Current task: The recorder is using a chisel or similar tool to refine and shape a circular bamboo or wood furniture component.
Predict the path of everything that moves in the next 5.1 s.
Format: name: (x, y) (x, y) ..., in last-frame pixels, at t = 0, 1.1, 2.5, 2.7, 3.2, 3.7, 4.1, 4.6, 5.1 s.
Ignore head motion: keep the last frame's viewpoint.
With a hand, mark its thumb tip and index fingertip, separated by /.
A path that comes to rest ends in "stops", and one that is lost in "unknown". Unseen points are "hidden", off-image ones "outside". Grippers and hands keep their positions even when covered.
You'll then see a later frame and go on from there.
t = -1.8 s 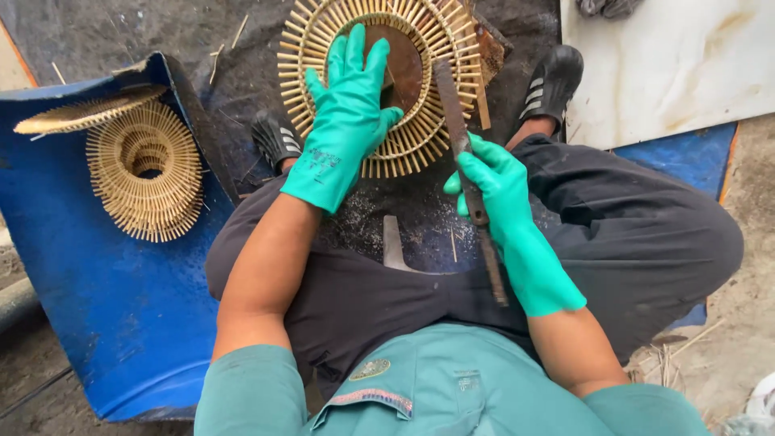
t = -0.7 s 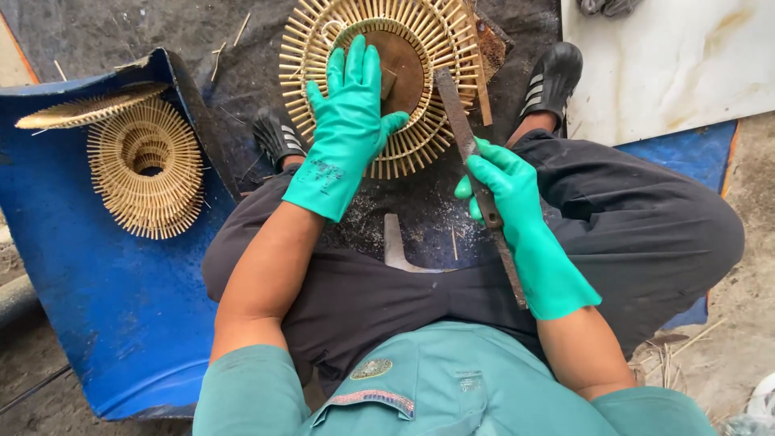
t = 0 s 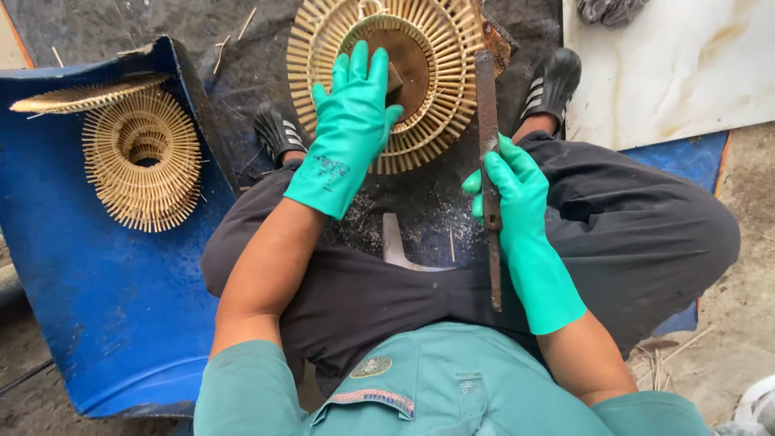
round wooden disc with square peg: (392, 73) (384, 71) (385, 72) (383, 70) (387, 73) (382, 67) stops
long flat metal blade tool: (490, 182) (491, 209) (478, 191) (484, 173) (486, 174) (490, 195) (474, 174) (476, 174) (480, 179)
left hand: (397, 116)/(379, 46) (401, 111)/(378, 46) (376, 117)/(398, 60) (394, 113)/(390, 49) (397, 117)/(382, 40) (396, 112)/(387, 38) (400, 106)/(368, 30) (398, 104)/(394, 37) (397, 105)/(394, 35)
right hand: (491, 155)/(488, 136) (490, 174)/(487, 161) (474, 159)/(471, 144) (486, 150)/(487, 129) (485, 148)/(483, 130) (491, 171)/(488, 154) (476, 144)/(471, 125) (474, 143)/(470, 128) (481, 149)/(475, 133)

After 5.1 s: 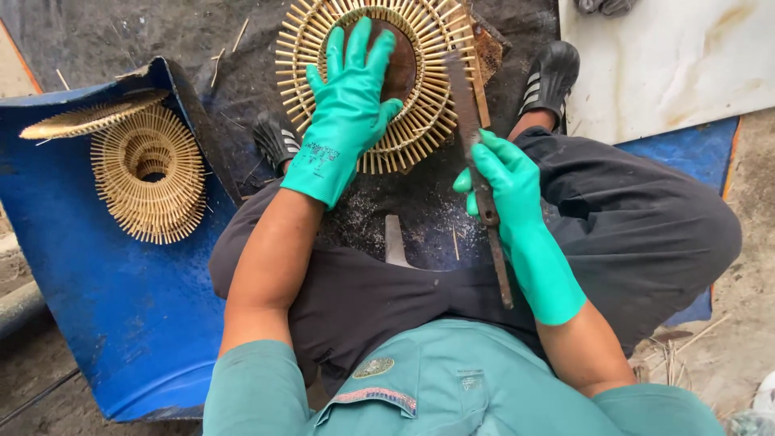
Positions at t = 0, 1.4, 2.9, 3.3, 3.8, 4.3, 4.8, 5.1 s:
long flat metal blade tool: (481, 180) (487, 200) (496, 198) (492, 195) stops
left hand: (395, 109)/(391, 41) (402, 99)/(383, 28) (397, 110)/(381, 43) (390, 115)/(387, 48) (401, 109)/(371, 38) (402, 115)/(383, 43) (401, 113)/(391, 50) (397, 112)/(381, 41)
right hand: (480, 150)/(474, 135) (485, 171)/(477, 160) (495, 159)/(482, 147) (492, 160)/(480, 147) (497, 158)/(486, 144) (486, 157)/(477, 143) (490, 158)/(487, 144) (490, 160)/(484, 146)

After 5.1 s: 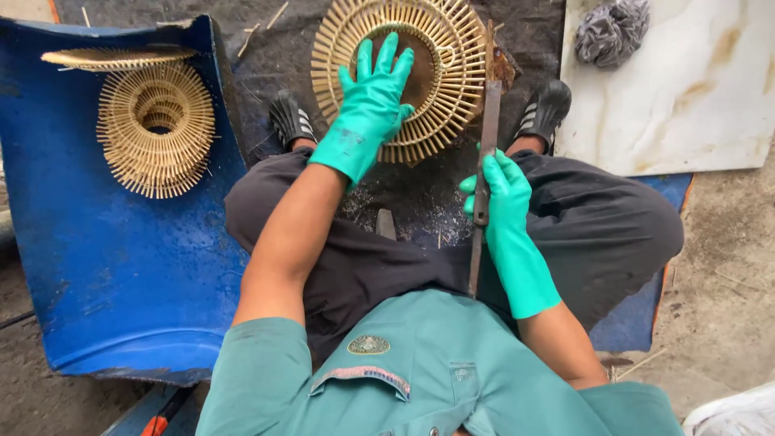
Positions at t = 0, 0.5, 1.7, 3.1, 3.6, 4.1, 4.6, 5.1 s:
long flat metal blade tool: (483, 188) (485, 174) (481, 185) (481, 191) (479, 189) (516, 199) (524, 177) (520, 182)
left hand: (407, 110)/(403, 46) (410, 105)/(386, 35) (413, 100)/(399, 29) (412, 107)/(424, 48) (385, 109)/(427, 66) (399, 105)/(389, 42) (405, 103)/(392, 38) (397, 112)/(404, 48)
right hand: (485, 158)/(480, 147) (489, 145)/(485, 135) (486, 151)/(478, 143) (488, 156)/(478, 149) (487, 155)/(477, 146) (533, 153)/(523, 138) (474, 153)/(470, 139) (467, 152)/(464, 135)

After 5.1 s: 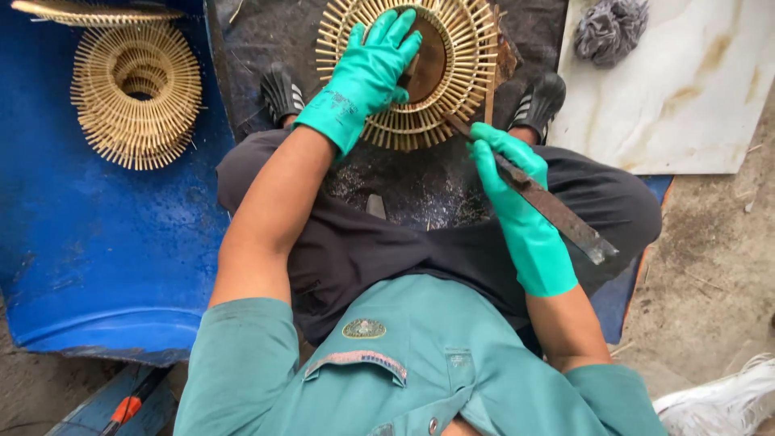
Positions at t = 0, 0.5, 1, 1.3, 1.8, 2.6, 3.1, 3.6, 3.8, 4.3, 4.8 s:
spoked bamboo ring: (406, 58) (395, 64) (405, 61) (405, 57) (424, 65) (409, 79) (410, 76) (405, 64) (406, 57) (389, 57) (364, 27)
round wooden disc with square peg: (411, 57) (400, 61) (408, 58) (409, 55) (424, 65) (412, 83) (412, 83) (404, 65) (403, 59) (385, 59) (381, 59)
long flat metal blade tool: (528, 188) (535, 183) (543, 189) (558, 177) (486, 165) hidden hidden (458, 145) stops
left hand: (401, 103)/(415, 36) (402, 107)/(413, 39) (412, 100)/(409, 29) (407, 97)/(399, 27) (364, 71)/(360, 52) (386, 41)/(368, 43) (376, 42)/(368, 43) (349, 52)/(346, 35) (350, 59)/(345, 37) (391, 142)/(403, 100) (250, 46)/(234, 21)
right hand: (478, 153)/(477, 134) (487, 145)/(488, 129) (487, 144)/(489, 124) (506, 141)/(504, 128) (505, 96)/(510, 118) (417, 25)/(450, 29) (422, 14)/(450, 25) outside/(520, 11) outside/(508, 7) outside (475, 19)/outside

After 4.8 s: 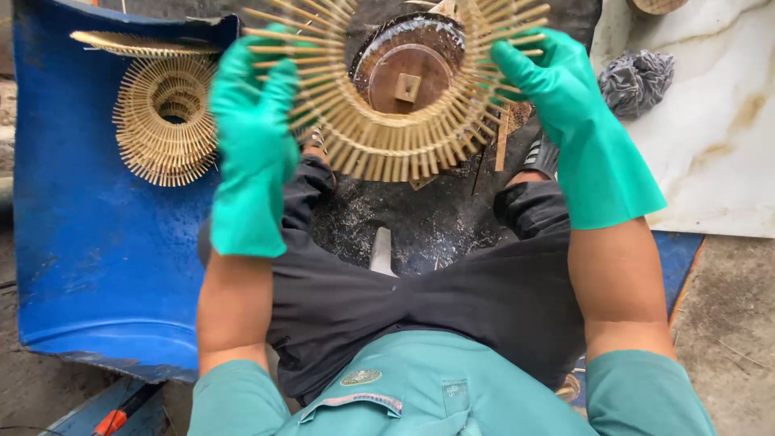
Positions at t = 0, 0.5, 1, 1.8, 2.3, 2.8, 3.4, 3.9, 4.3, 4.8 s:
spoked bamboo ring: (400, 55) (405, 81) (411, 77) (402, 91) (409, 92) (379, 87) (427, 98) (423, 81) (427, 88) (416, 89)
round wooden disc with square peg: (409, 85) (409, 85) (414, 82) (401, 94) (405, 97) (422, 90) (426, 104) (424, 79) (426, 85) (415, 89)
long flat metal blade tool: (478, 170) (478, 170) (478, 170) (478, 170) (478, 170) (478, 170) (478, 170) (478, 170) (497, 154) (523, 133)
flat notched bamboo stick: (501, 139) (501, 139) (501, 139) (501, 139) (501, 139) (501, 139) (501, 139) (505, 125) (508, 117) (490, 84)
left hand: (294, 65)/(283, 41) (348, 104)/(347, 96) (412, 131)/(383, 62) (416, 139)/(423, 54) (401, 109)/(394, 77) (339, 81)/(354, 60) (360, 112)/(350, 106) (429, 135)/(413, 80) (425, 139)/(417, 83) (460, 102)/(449, 72)
right hand: (504, 54)/(507, 35) (469, 78)/(483, 82) (472, 76)/(496, 85) (506, 85)/(535, 78) (517, 84)/(542, 74) (523, 61)/(507, 62) (514, 77)/(512, 85) (486, 141)/(527, 118) (492, 152)/(525, 123) (510, 145)/(490, 143)

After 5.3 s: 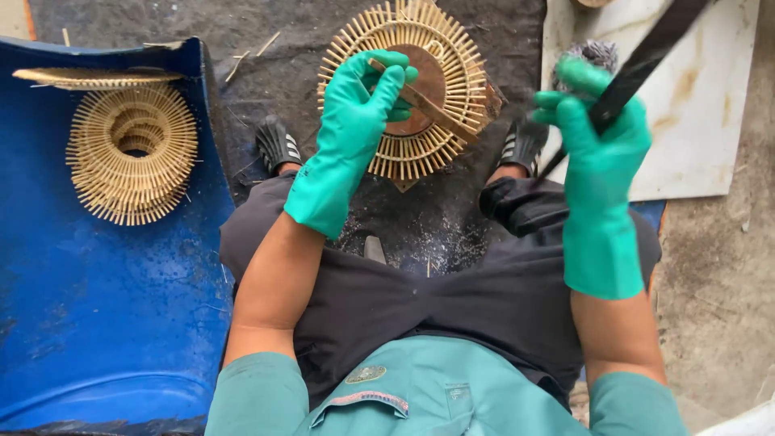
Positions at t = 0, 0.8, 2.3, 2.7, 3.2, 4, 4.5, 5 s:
spoked bamboo ring: (402, 90) (395, 98) (397, 101) (396, 101) (397, 104) (386, 103) stops
round wooden disc with square peg: (404, 90) (397, 94) (402, 100) (401, 100) (401, 103) (390, 99) stops
long flat metal blade tool: (618, 94) (530, 90) (512, 110) (521, 109) (520, 110) (574, 153) (553, 179) (559, 182)
flat notched bamboo stick: (424, 101) (481, 85) (478, 98) (480, 92) (480, 95) (472, 99) (453, 127) (457, 127)
left hand: (399, 74)/(403, 66) (413, 138)/(389, 69) (408, 137)/(402, 74) (411, 140)/(392, 73) (401, 138)/(402, 77) (405, 132)/(393, 73) (402, 129)/(393, 73) (394, 140)/(404, 83)
right hand: (560, 99)/(573, 74) (509, 105)/(520, 111) (500, 115)/(514, 119) (505, 109)/(515, 114) (504, 112)/(516, 111) (516, 119)/(515, 106) (474, 146)/(471, 137) (477, 147)/(474, 137)

